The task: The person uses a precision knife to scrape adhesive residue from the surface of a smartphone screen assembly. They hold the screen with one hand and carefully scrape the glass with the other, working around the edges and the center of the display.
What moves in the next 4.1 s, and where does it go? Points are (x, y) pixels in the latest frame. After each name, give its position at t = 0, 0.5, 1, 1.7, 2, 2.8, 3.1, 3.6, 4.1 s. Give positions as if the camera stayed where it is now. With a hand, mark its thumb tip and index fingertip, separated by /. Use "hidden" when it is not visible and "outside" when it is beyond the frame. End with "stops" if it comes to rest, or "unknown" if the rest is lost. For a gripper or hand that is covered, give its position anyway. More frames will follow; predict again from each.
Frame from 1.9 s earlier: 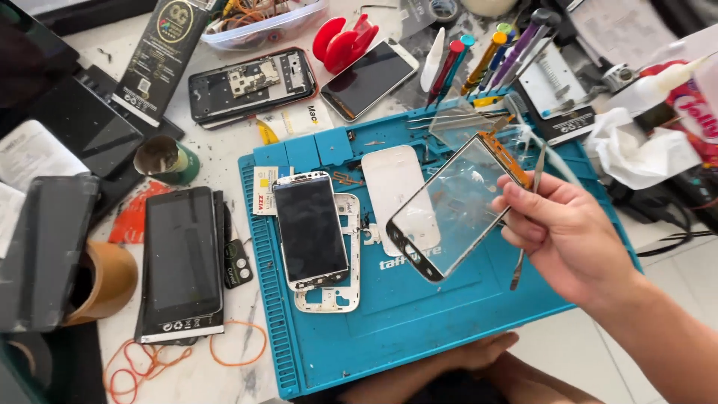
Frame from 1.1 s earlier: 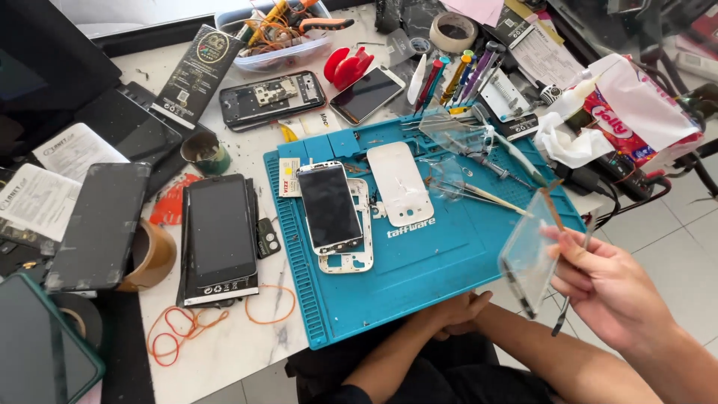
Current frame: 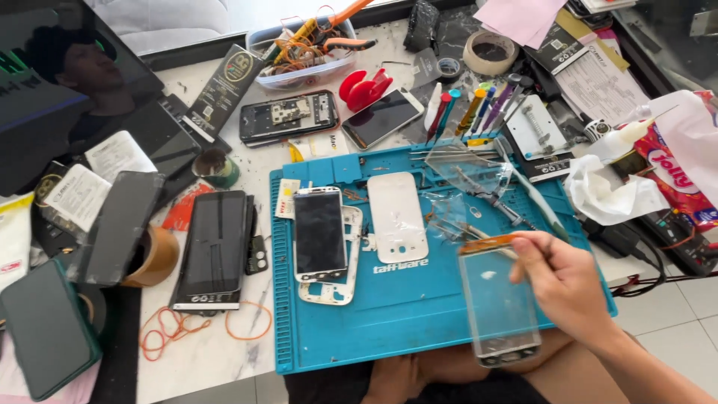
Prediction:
clear touchscreen glass with orange flex cable: (499, 301) (415, 272) (388, 237) (365, 223) (371, 252) (366, 254) (369, 259) (368, 257) (376, 256)
flat metal pry tool: hidden (433, 207) (424, 179) (427, 205) (415, 203) (410, 200) (413, 203) (410, 202) (409, 211)
left hand: (415, 358)/(404, 336) (419, 357)/(412, 347) (420, 355)/(405, 346) (409, 365)/(423, 336) (375, 228)/(362, 184) (361, 227)/(374, 206) (366, 235)/(379, 214) (367, 237)/(380, 222) (374, 235)/(379, 215)
right hand: (520, 242)/(509, 246) (412, 210)/(407, 223) (402, 179)/(402, 191) (404, 210)/(411, 200) (395, 211)/(390, 211) (394, 217)/(378, 218) (397, 225)/(395, 230) (392, 221)/(393, 229) (392, 228)/(387, 237)

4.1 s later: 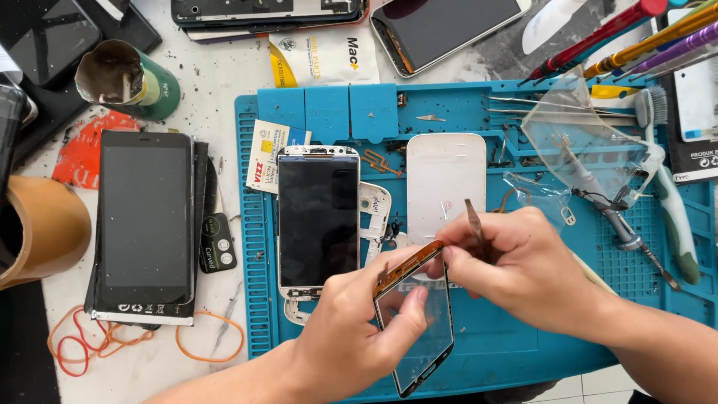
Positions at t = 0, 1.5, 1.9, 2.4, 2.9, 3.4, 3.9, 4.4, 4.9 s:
clear touchscreen glass with orange flex cable: (415, 319) (377, 277) (379, 280) (401, 309) (400, 310) (397, 314) (397, 316) (396, 321) (404, 334)
flat metal pry tool: (478, 230) (465, 260) (468, 248) (406, 302) (441, 300) (520, 154) (577, 145) (582, 147) (443, 311)
left hand: (422, 295)/(432, 250) (363, 254)/(412, 219) (347, 226)/(408, 209) (354, 241)/(428, 217) (352, 237)/(424, 220) (334, 230)/(422, 217) (334, 230)/(423, 218) (325, 231)/(421, 219) (349, 245)/(431, 227)
right hand: (443, 256)/(432, 267) (461, 249)/(441, 235) (444, 259)/(435, 231) (412, 296)/(403, 277) (432, 299)/(436, 279) (486, 148)/(506, 160) (494, 138)/(528, 120) (514, 121)/(530, 112) (418, 300)/(404, 276)

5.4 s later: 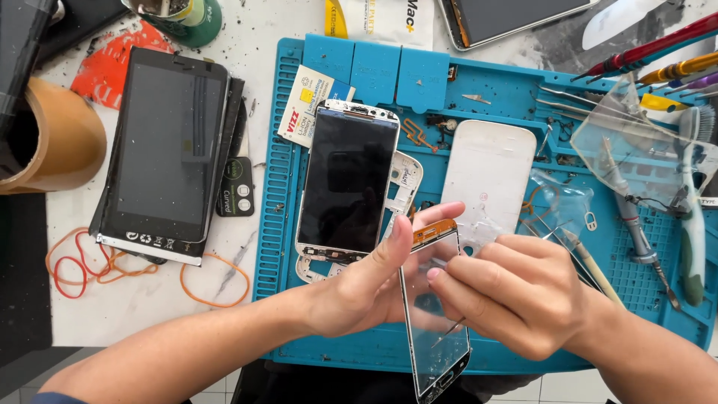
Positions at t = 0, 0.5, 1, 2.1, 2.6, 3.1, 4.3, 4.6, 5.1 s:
clear touchscreen glass with orange flex cable: (435, 311) (434, 311) (434, 306) (423, 285) (426, 299) (406, 280) (399, 247) (409, 239) (408, 234)
flat metal pry tool: (458, 323) (473, 308) (456, 320) (587, 161) (584, 145) (581, 189) (495, 261) (507, 247) (519, 243)
left hand: (399, 219)/(467, 211) (396, 211)/(472, 212) (396, 218)/(462, 204) (408, 254)/(462, 185) (434, 270)/(474, 208) (420, 225)/(450, 184) (379, 204)/(418, 139) (439, 300)/(437, 153) (432, 276)/(442, 156)
right hand: (456, 306)/(439, 277) (464, 315)/(471, 281) (439, 300)/(429, 270) (557, 130)/(556, 121) (533, 137)/(558, 115) (521, 169)/(555, 211) (468, 261)/(469, 264) (485, 241)/(483, 249) (496, 242)/(486, 250)

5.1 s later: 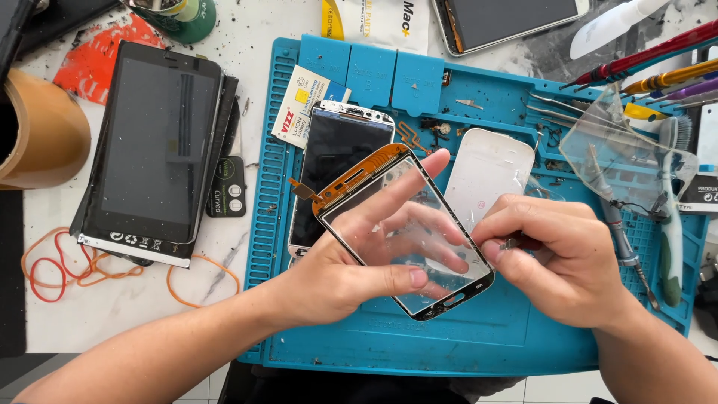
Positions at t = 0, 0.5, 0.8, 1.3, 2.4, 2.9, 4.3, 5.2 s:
clear touchscreen glass with orange flex cable: (404, 232) (405, 238) (405, 236) (411, 241) (412, 236) (413, 245) (418, 237) (424, 242)
flat metal pry tool: (510, 242) (515, 245) (512, 249) (509, 256) (496, 246) (495, 246) (506, 234) (501, 230)
left hand: (427, 274)/(437, 156) (426, 284)/(443, 162) (427, 281)/(442, 161) (440, 284)/(458, 182) (438, 278)/(447, 171) (443, 289)/(459, 194) (443, 276)/(448, 171) (449, 281)/(456, 181)
right hand: (489, 241)/(478, 249) (496, 244)/(483, 253) (488, 249)/(482, 257) (497, 259)/(493, 267) (490, 250)/(489, 256) (486, 253)/(501, 264) (493, 240)/(493, 253) (485, 239)/(488, 252)

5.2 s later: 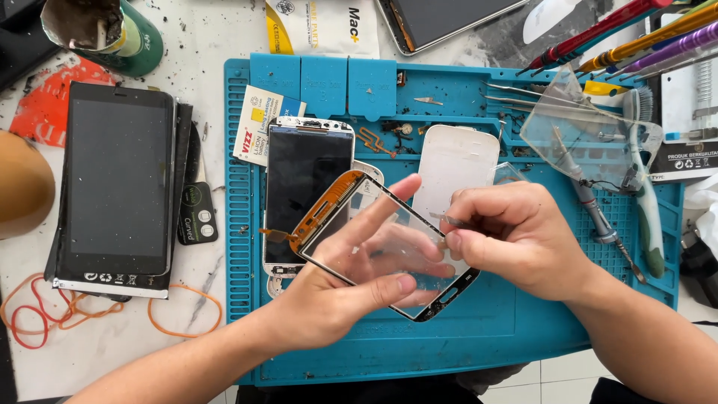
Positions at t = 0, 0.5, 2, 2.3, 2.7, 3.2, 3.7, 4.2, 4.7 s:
clear touchscreen glass with orange flex cable: (385, 247) (385, 252) (389, 253) (384, 252) (388, 256) (382, 247) (374, 249) (349, 262) (342, 272)
flat metal pry tool: (466, 224) (471, 231) (470, 230) (469, 231) (470, 229) (467, 224) (533, 177) (566, 150) (524, 174)
left hand: (410, 284)/(412, 182) (412, 288)/(420, 190) (417, 290)/(422, 193) (416, 287)/(421, 192) (415, 291)/(420, 193) (412, 283)/(411, 182) (403, 284)/(403, 172) (378, 290)/(404, 203) (367, 305)/(406, 200)
right hand: (451, 235)/(455, 248) (454, 246)/(468, 254) (455, 244)/(466, 259) (452, 246)/(458, 253) (449, 237)/(461, 260) (433, 240)/(447, 242) (515, 185)/(499, 218) (567, 161)/(550, 127) (549, 254)/(543, 233)

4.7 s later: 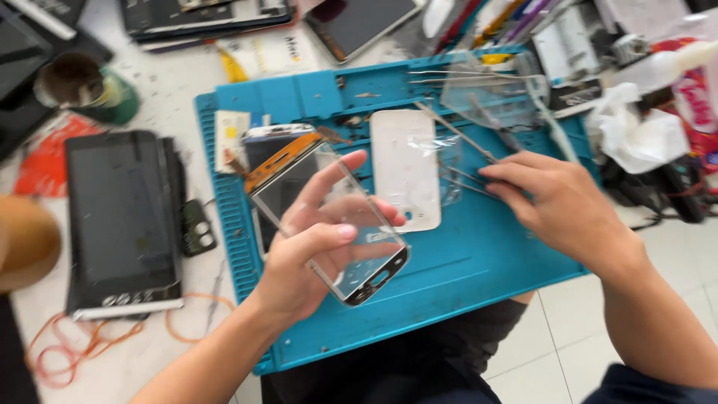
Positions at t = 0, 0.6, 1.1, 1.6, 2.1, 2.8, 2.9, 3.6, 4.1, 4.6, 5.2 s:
clear touchscreen glass with orange flex cable: (328, 219) (294, 202) (267, 174) (281, 167) (288, 170) stops
precision knife with cream handle: (527, 196) (517, 164) (379, 175) (420, 201) (427, 207) (389, 196) stops
left hand: (351, 234)/(364, 156) (304, 210)/(317, 123) (293, 189)/(270, 104) (317, 188)/(284, 108) (325, 189)/(292, 117) stops
right hand: (492, 187)/(483, 173) (497, 145)/(483, 137) (391, 178)/(369, 174) (392, 201)/(396, 196) (387, 203)/(391, 202) (389, 206)/(394, 205) (388, 207)/(395, 206) stops

